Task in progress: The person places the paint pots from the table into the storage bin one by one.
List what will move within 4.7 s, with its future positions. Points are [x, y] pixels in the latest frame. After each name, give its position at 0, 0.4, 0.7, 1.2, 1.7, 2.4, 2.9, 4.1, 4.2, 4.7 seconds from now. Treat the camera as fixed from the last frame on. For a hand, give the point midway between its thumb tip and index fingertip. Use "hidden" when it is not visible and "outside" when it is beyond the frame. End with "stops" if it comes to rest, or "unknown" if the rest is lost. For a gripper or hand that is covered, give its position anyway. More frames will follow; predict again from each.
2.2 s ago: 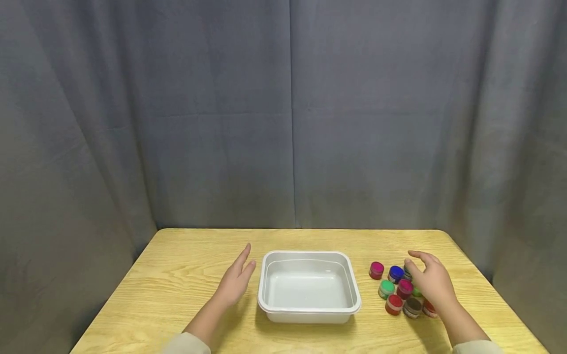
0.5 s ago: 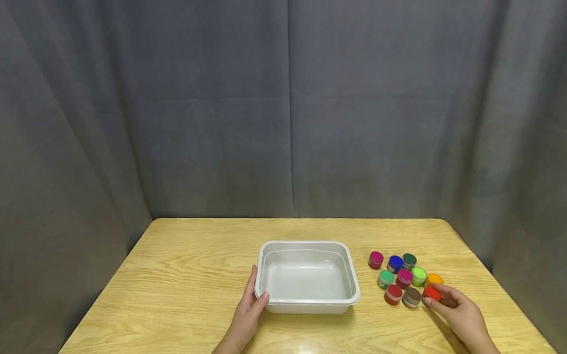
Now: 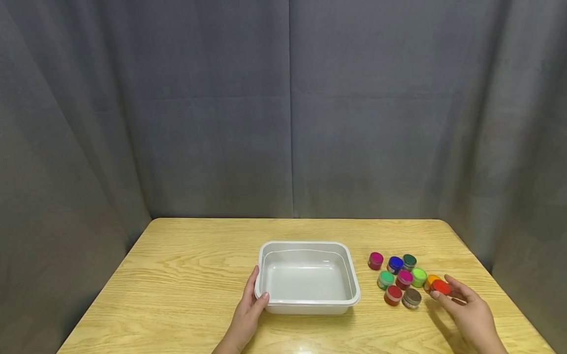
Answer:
bright red paint pot: [440, 290] [420, 269] [389, 256] [346, 252] [312, 248] [284, 257] [278, 266] stops
right hand: [430, 277] [411, 259] [380, 246] [340, 243] [309, 243] [282, 252] [276, 261] [282, 257] [284, 256] [299, 246]

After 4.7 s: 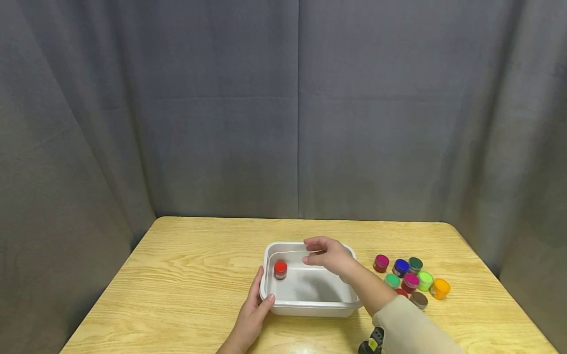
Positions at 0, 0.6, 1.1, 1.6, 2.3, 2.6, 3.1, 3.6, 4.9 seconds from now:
brown paint pot: [419, 301] [419, 301] [419, 301] [419, 301] [419, 301] [419, 301] [418, 302] [418, 301] [418, 286]
right hand: [304, 248] [335, 243] [366, 247] [393, 262] [413, 279] [414, 283] [411, 286] [409, 288] [410, 273]

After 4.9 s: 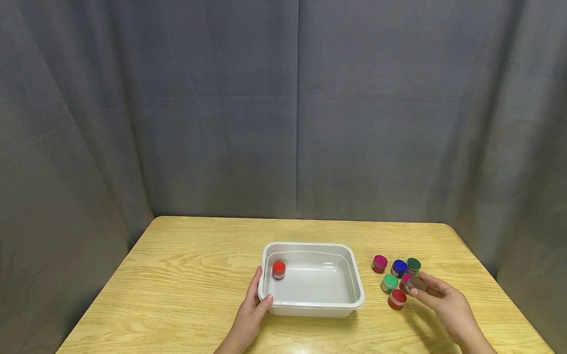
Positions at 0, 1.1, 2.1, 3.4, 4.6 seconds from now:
brown paint pot: [415, 286] [370, 257] [315, 253] [295, 266] [292, 269]
right hand: [408, 273] [365, 247] [312, 245] [291, 260] [296, 258]

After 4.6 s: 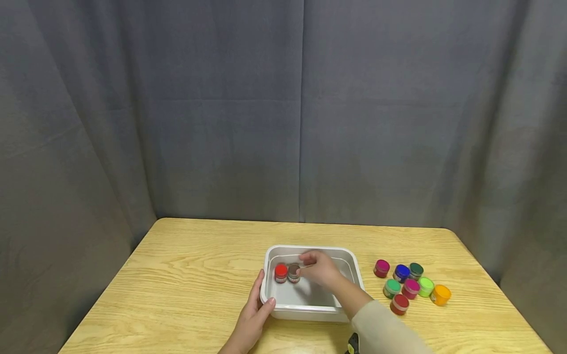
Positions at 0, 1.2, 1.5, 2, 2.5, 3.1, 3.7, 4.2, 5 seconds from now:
dark red paint pot: [400, 304] [400, 304] [400, 304] [400, 304] [400, 304] [400, 304] [400, 303] [401, 303] [400, 292]
right hand: [298, 261] [344, 251] [357, 252] [380, 260] [390, 275] [392, 284] [391, 289] [391, 291] [389, 280]

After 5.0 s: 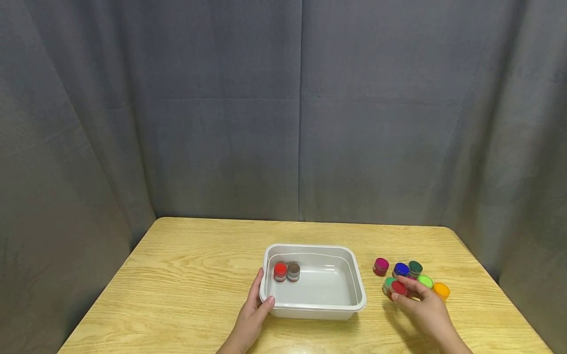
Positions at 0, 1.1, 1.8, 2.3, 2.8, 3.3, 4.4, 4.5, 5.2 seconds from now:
dark red paint pot: [399, 290] [365, 259] [335, 253] [319, 256] [311, 263] [309, 270] stops
right hand: [388, 278] [359, 249] [330, 245] [314, 249] [306, 257] [305, 263] [307, 260] [307, 260] [319, 254]

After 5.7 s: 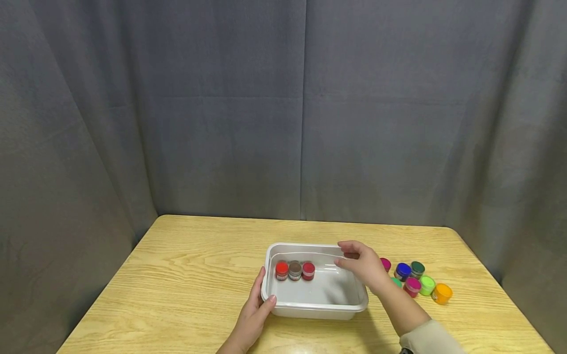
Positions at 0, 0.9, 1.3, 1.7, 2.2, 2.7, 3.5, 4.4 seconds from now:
right hand: [335, 249] [371, 249] [395, 253] [414, 258] [432, 266] [435, 274] [434, 280] [437, 271]

